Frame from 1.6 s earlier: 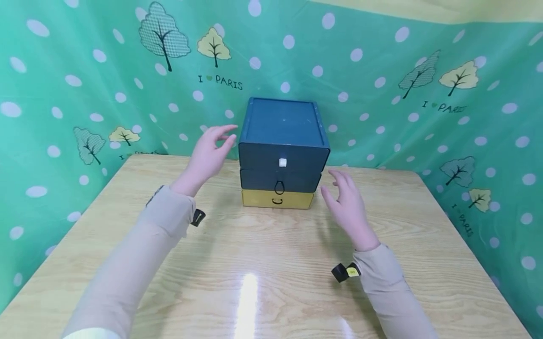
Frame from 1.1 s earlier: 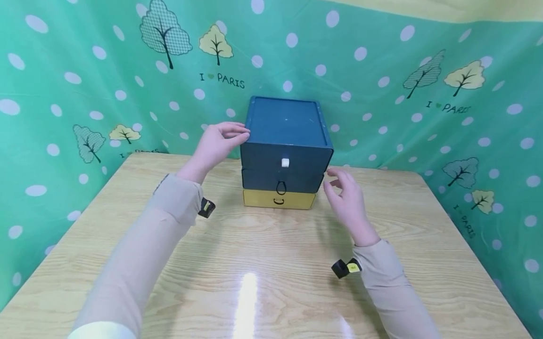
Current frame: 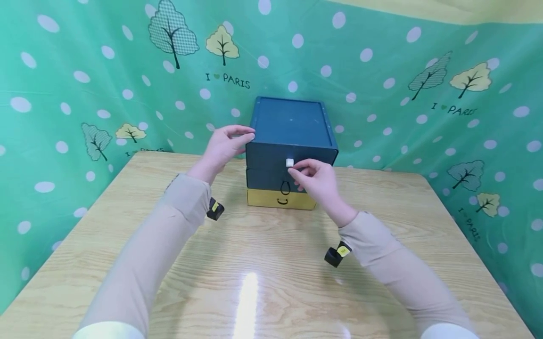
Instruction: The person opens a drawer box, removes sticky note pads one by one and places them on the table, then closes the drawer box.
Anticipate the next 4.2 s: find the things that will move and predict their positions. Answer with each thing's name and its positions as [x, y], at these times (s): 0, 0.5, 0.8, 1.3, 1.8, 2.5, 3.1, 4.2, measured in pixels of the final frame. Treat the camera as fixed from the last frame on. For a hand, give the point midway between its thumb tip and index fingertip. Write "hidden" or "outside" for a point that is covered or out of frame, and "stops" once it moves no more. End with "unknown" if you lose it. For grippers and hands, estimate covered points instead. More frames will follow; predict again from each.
dark blue drawer with white handle: [290, 158] [290, 158] [290, 158] [290, 158] [290, 158] [291, 162] [291, 170] [291, 180]
right hand: [287, 170] [287, 168] [287, 166] [287, 166] [286, 167] [287, 172] [287, 181] [290, 201]

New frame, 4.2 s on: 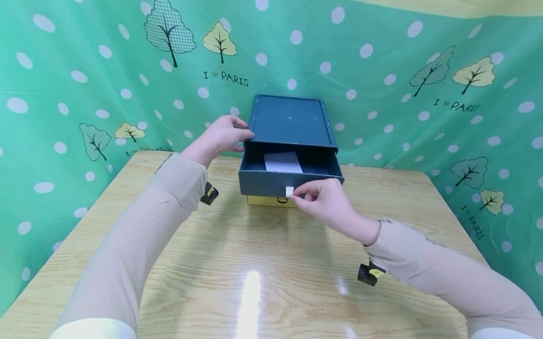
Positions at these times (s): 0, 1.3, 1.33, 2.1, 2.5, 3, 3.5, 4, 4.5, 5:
right hand: [289, 201] [291, 212] [291, 212] [299, 204] [304, 197] [301, 167] [295, 158] [291, 171] [289, 161] [288, 161]

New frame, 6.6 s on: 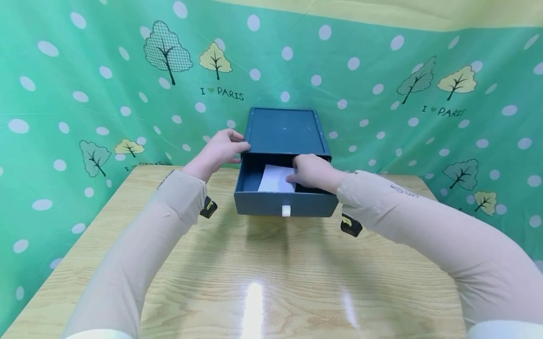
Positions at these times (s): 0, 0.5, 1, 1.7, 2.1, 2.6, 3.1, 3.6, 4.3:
pale lavender sticky note pad: [277, 180] [276, 181] [276, 179] [294, 164] [307, 149] [334, 148] [361, 162] [362, 176] [351, 201]
right hand: [288, 178] [286, 179] [288, 174] [300, 149] [316, 135] [342, 133] [372, 150] [373, 165] [360, 192]

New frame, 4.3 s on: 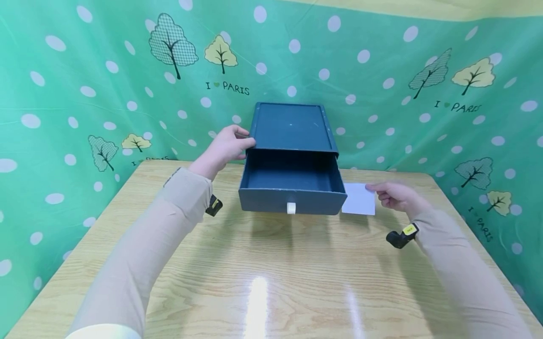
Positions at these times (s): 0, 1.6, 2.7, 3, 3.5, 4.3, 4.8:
right hand: [367, 189] [359, 198] [359, 201] [359, 201] [359, 201] [362, 194] [359, 180]

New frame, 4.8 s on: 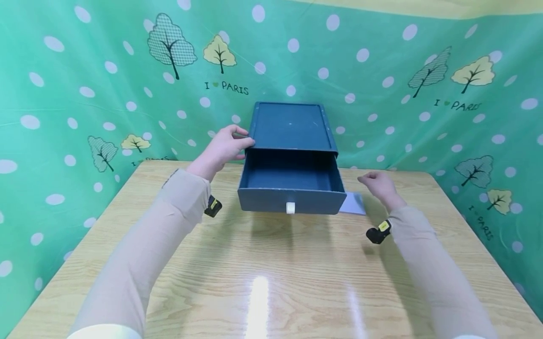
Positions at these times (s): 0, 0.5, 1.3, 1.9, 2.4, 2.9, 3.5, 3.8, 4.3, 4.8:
dark blue drawer with white handle: [291, 190] [291, 190] [291, 190] [292, 186] [291, 184] [291, 180] [291, 174] [291, 172] [291, 167] [291, 165]
right hand: [359, 179] [348, 167] [343, 195] [341, 194] [339, 189] [335, 182] [333, 172] [332, 168] [331, 162] [330, 158]

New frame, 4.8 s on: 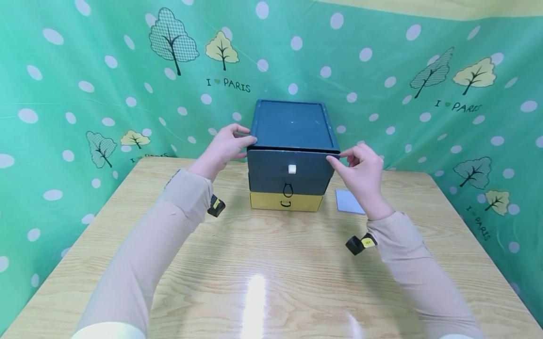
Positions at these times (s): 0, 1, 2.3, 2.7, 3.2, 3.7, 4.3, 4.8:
right hand: [332, 157] [332, 152] [338, 156] [336, 166] [313, 190] [304, 197] [290, 199] [286, 200]

